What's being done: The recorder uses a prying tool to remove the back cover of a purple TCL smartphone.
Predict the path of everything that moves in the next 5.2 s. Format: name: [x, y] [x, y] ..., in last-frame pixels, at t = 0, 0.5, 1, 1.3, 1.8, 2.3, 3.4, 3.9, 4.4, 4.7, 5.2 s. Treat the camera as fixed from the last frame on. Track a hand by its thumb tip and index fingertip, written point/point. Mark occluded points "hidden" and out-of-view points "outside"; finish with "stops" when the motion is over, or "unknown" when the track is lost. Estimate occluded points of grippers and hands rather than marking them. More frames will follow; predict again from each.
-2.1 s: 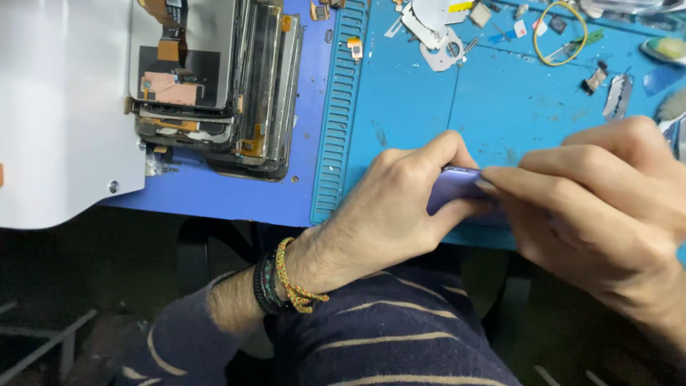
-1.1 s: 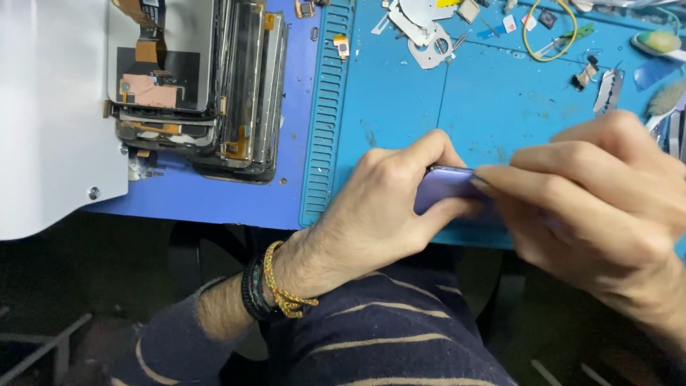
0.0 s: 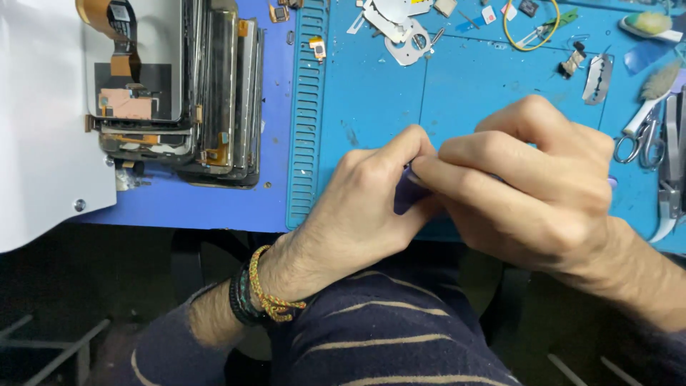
purple TCL smartphone: [502, 195] [495, 190] [487, 192] [483, 184] [486, 188] [497, 195] [506, 198] [503, 201] [497, 197] [497, 200] [488, 197]
small thin prying tool: [412, 174] [430, 175] [425, 175] [395, 176] [417, 174] [486, 178] [529, 184] [515, 188] [519, 183] [494, 186] [422, 184]
left hand: [449, 196]/[429, 164] [453, 202]/[433, 166] [446, 199]/[427, 164] [443, 199]/[425, 166] [449, 199]/[430, 168] [456, 203]/[430, 171] [466, 203]/[438, 177] [463, 209]/[436, 178] [462, 206]/[433, 177] [457, 208]/[432, 177] [441, 194]/[423, 165]
right hand: [450, 165]/[434, 155] [462, 156]/[443, 150] [461, 158]/[429, 154] [430, 156]/[416, 152] [454, 168]/[434, 155] [512, 180]/[487, 163] [551, 188]/[534, 173] [543, 186]/[523, 172] [528, 186]/[520, 173] [513, 183]/[495, 170] [442, 173]/[421, 166]

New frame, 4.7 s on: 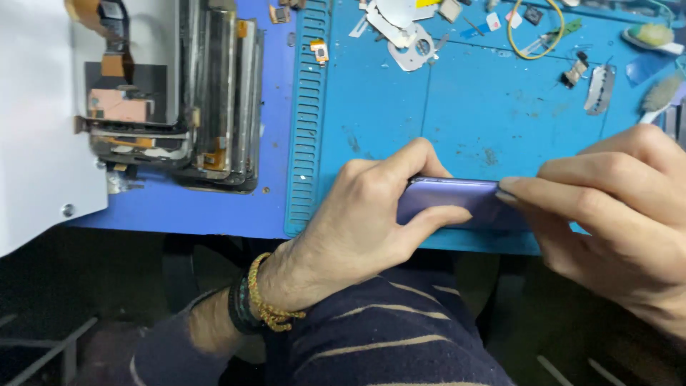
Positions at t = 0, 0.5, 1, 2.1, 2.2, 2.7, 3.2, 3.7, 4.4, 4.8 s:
purple TCL smartphone: [504, 206] [495, 202] [494, 197] [495, 204] [493, 195] [509, 202] [531, 205] [513, 208] [563, 133] [591, 165]
small thin prying tool: [501, 191] [428, 189] [400, 186] [438, 189] [399, 183] [633, 182] [562, 213] [560, 218] [522, 206] [505, 220]
left hand: [463, 213]/[438, 181] [446, 198]/[428, 169] [437, 200]/[425, 170] [450, 210]/[436, 176] [442, 199]/[430, 170] [470, 216]/[439, 186] [464, 184]/[456, 178] [425, 181]/[433, 105] outside/[675, 14] [664, 183]/[665, 142]
right hand: [520, 189]/[503, 175] [448, 178]/[427, 171] [438, 175]/[413, 171] [484, 190]/[443, 167] [448, 179]/[418, 165] [600, 201]/[598, 184] [574, 213]/[588, 198] [569, 223]/[583, 207] [532, 213]/[545, 199] [520, 231]/[522, 222]

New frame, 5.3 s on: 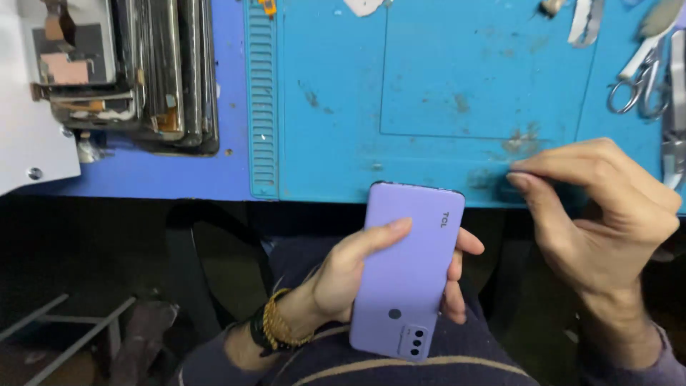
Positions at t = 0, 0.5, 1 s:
purple TCL smartphone: [407, 270] [393, 241] [397, 243]
small thin prying tool: [510, 172] [445, 185] [440, 189]
left hand: [397, 217]/[462, 235] [394, 204]/[442, 223] [408, 210]/[444, 229]
right hand: [519, 174]/[531, 161] [455, 185]/[459, 176] [462, 181]/[447, 176]

